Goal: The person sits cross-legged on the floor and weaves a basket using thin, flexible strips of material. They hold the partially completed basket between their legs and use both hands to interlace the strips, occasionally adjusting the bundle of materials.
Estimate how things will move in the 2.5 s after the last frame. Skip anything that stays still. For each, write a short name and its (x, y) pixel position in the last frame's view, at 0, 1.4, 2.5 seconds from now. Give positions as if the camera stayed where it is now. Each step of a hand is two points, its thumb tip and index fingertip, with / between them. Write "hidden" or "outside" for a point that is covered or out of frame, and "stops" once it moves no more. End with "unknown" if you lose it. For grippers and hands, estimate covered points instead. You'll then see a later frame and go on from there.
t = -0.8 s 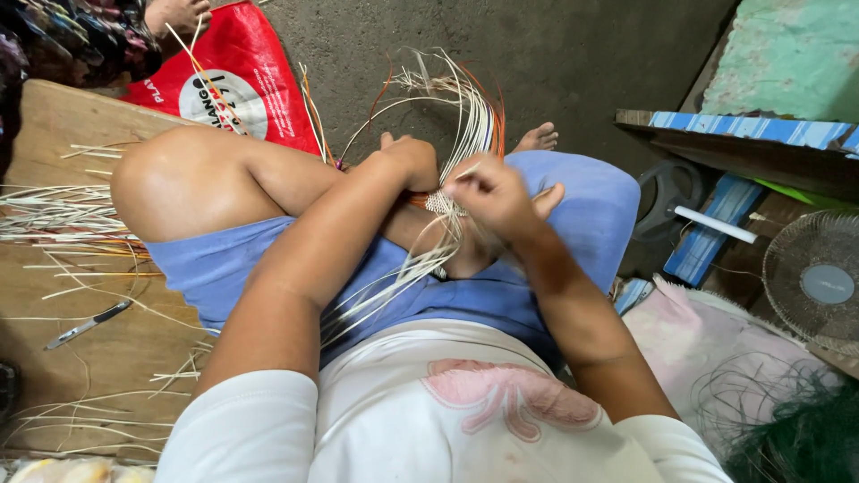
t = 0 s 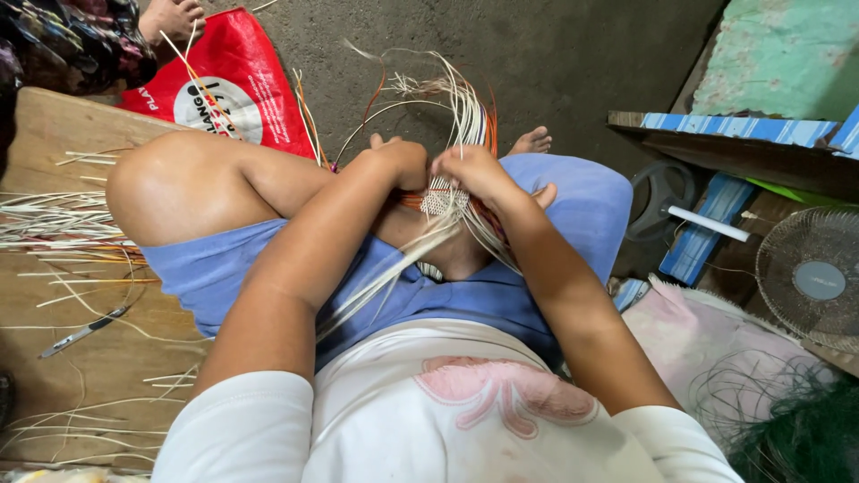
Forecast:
right hand: (440, 160)/(433, 165) (534, 12)/(537, 14) (614, 36)/(565, 50)

